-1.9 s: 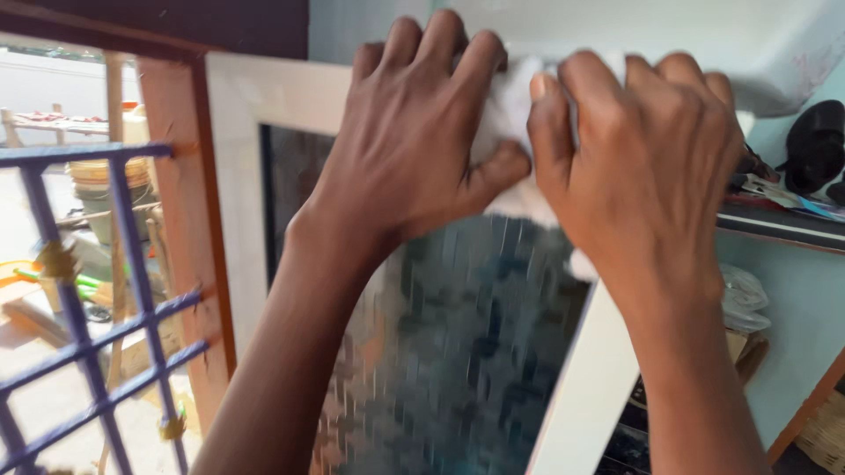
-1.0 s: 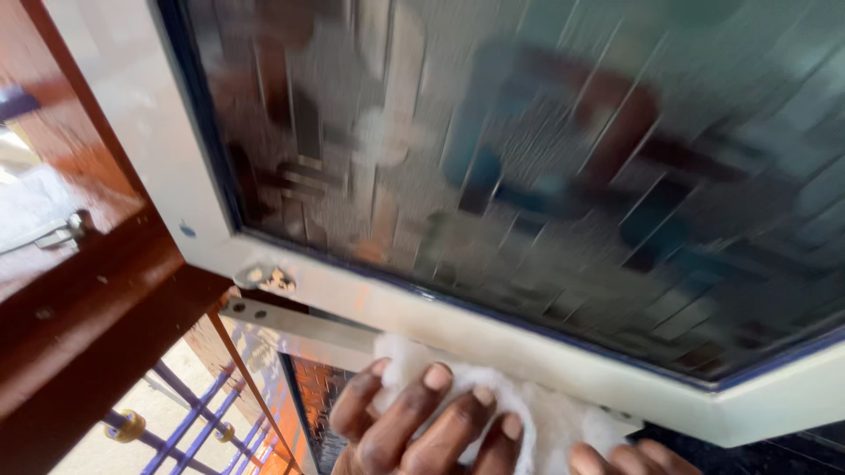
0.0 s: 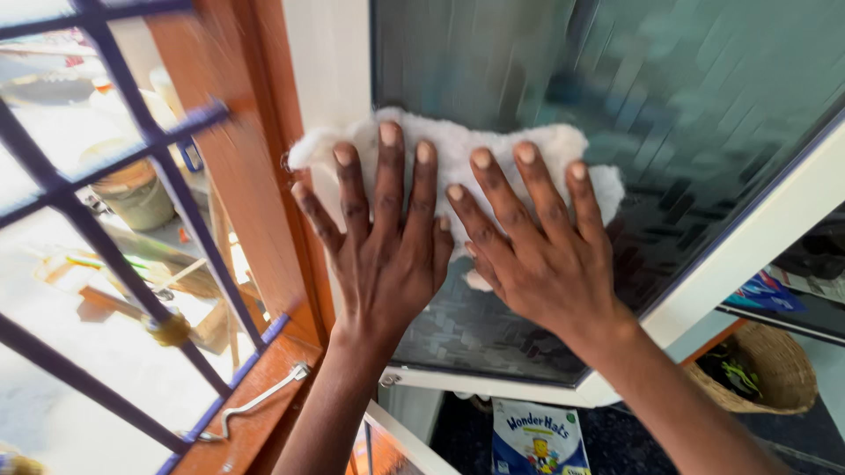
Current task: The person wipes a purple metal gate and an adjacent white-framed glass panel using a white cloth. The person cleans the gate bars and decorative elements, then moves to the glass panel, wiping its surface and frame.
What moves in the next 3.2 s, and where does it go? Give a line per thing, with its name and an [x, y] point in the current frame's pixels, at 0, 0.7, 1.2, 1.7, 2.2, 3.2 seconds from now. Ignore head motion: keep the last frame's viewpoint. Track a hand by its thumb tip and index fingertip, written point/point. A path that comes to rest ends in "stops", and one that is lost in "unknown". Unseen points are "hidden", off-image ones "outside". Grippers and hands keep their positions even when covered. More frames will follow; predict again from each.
white cloth: [452, 178] [442, 20] outside outside outside hidden
left hand: [436, 211]/[423, 146] [435, 75]/outside outside outside outside unknown
right hand: [462, 245]/[453, 188] [448, 119]/[420, 35] outside [615, 22]/outside outside outside

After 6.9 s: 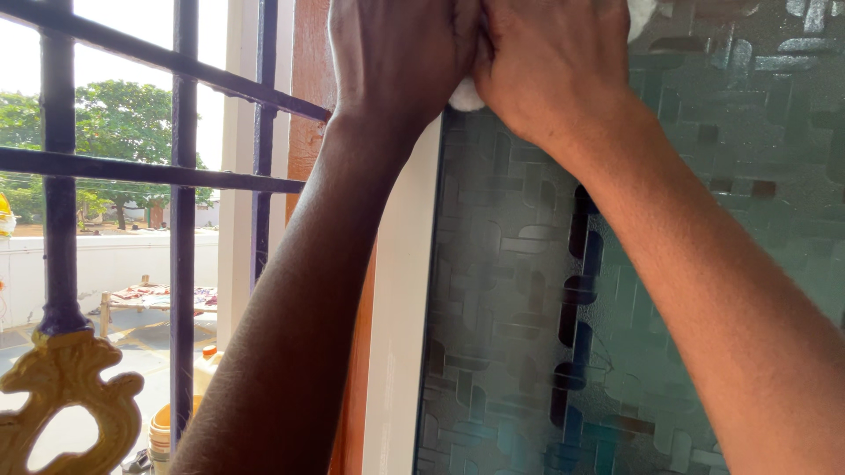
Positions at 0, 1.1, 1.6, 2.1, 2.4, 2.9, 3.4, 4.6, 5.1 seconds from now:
white cloth: [482, 26] [464, 158] [521, 174] [686, 130] [745, 125] outside outside [617, 215] [529, 198]
right hand: [478, 30]/[487, 18] [468, 186]/[456, 134] [552, 219]/[518, 161] unknown

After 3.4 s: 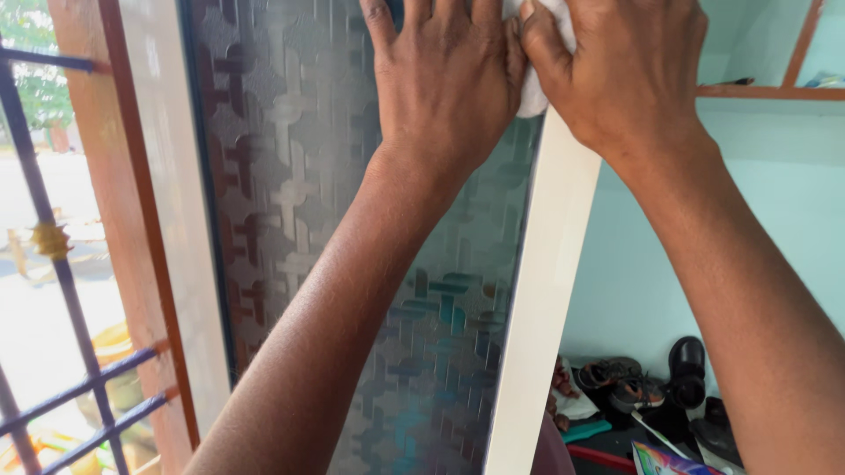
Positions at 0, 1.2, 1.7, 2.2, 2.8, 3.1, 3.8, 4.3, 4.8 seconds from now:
white cloth: [528, 26] [369, 103] [314, 93] [283, 120] [310, 208] [320, 215] [454, 116] [533, 17] [539, 67]
right hand: [540, 14]/[560, 13] [402, 85]/[399, 68] [334, 61]/[348, 86] [285, 115]/[286, 75] [308, 266]/[286, 208] [325, 279]/[287, 224] [453, 180]/[429, 115] [512, 94]/[509, 11] [509, 141]/[530, 61]

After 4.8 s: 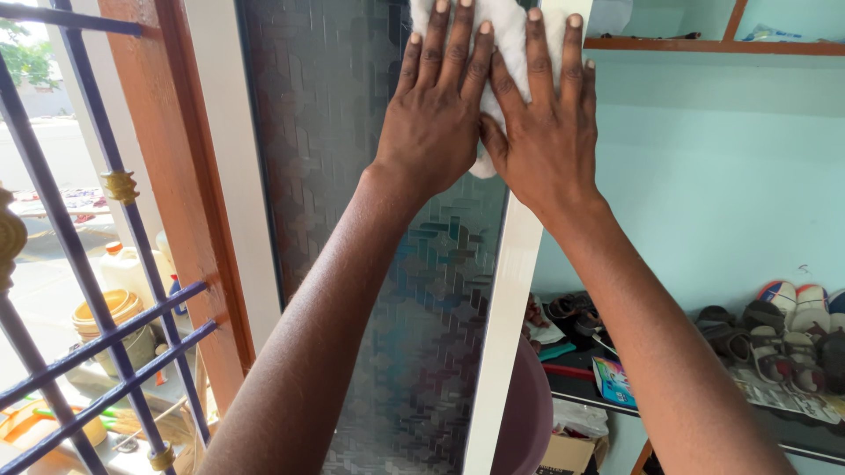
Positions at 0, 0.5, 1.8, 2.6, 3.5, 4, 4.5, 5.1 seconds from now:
white cloth: [499, 59] [493, 139] [435, 286] [350, 154] outside outside [300, 23] [282, 70]
left hand: [475, 107]/[481, 27] [469, 176]/[485, 115] [420, 322]/[440, 272] [343, 190]/[369, 129] [288, 14]/outside outside [281, 20]/outside [275, 77]/[260, 2]
right hand: [478, 119]/[491, 54] [478, 194]/[490, 134] [417, 343]/[432, 299] [303, 228]/[347, 166] [237, 36]/outside [241, 51]/outside [246, 93]/[298, 21] [238, 139]/[298, 80]

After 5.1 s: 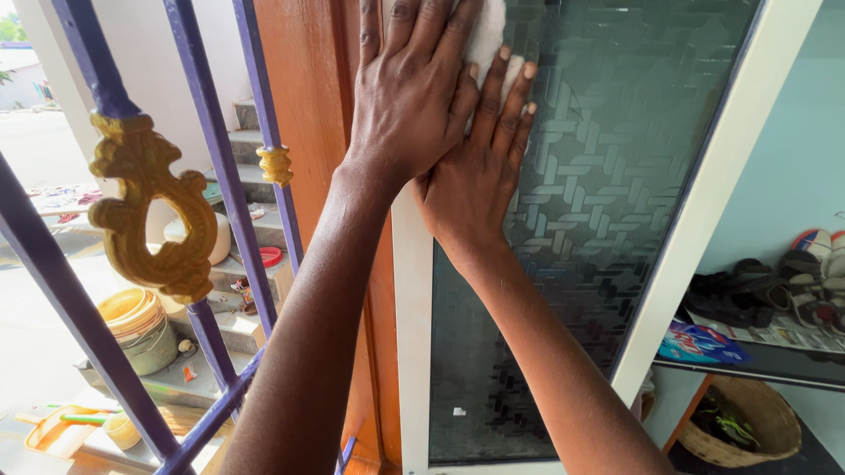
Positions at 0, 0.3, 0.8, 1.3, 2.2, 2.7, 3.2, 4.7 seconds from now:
white cloth: [469, 59] [473, 86] [464, 127] [467, 193] [584, 189] [682, 45] outside [704, 112]
left hand: [466, 67]/outside [466, 93]/[468, 14] [458, 155]/[465, 89] [465, 222]/[470, 167] [598, 213]/[590, 153] [700, 68]/outside outside [729, 122]/[757, 56]
right hand: [398, 132]/[474, 68] [399, 157]/[473, 95] [408, 213]/[468, 151] [427, 271]/[470, 215] [557, 275]/[587, 214] [617, 152]/[663, 85] [683, 6]/outside [613, 199]/[664, 137]

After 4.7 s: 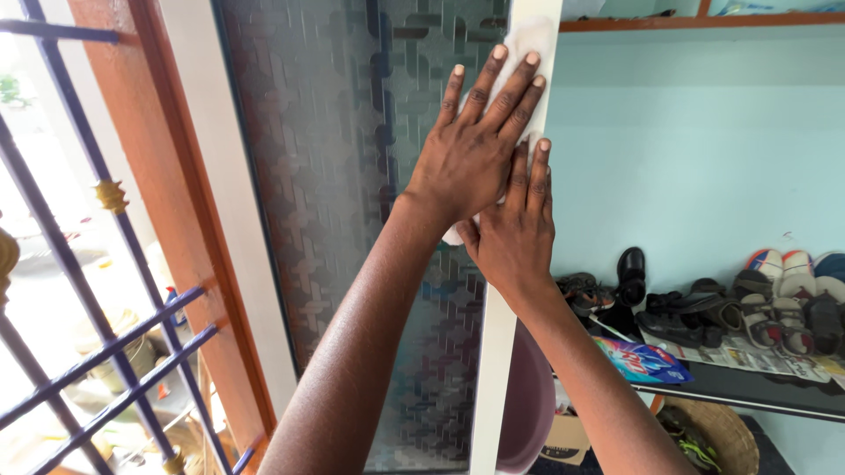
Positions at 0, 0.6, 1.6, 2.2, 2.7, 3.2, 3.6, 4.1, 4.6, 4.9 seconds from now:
white cloth: [508, 132] [511, 192] [477, 306] [428, 250] [362, 152] [310, 139] [303, 181] [316, 244] [341, 349] [345, 393]
left hand: [524, 140]/[538, 81] [521, 211]/[531, 155] [492, 331]/[498, 288] [434, 281]/[450, 233] [370, 158]/[377, 102] [317, 130]/[299, 95] [314, 187]/[291, 125] [328, 266]/[311, 216] [339, 362]/[332, 321] [347, 408]/[343, 370]
right hand: [451, 212]/[485, 155] [464, 275]/[490, 222] [456, 382]/[470, 338] [380, 334]/[415, 282] [309, 223]/[353, 163] [254, 201]/[313, 142] [255, 256]/[319, 203] [277, 334]/[329, 282] [314, 422]/[351, 371] [327, 464]/[360, 417]

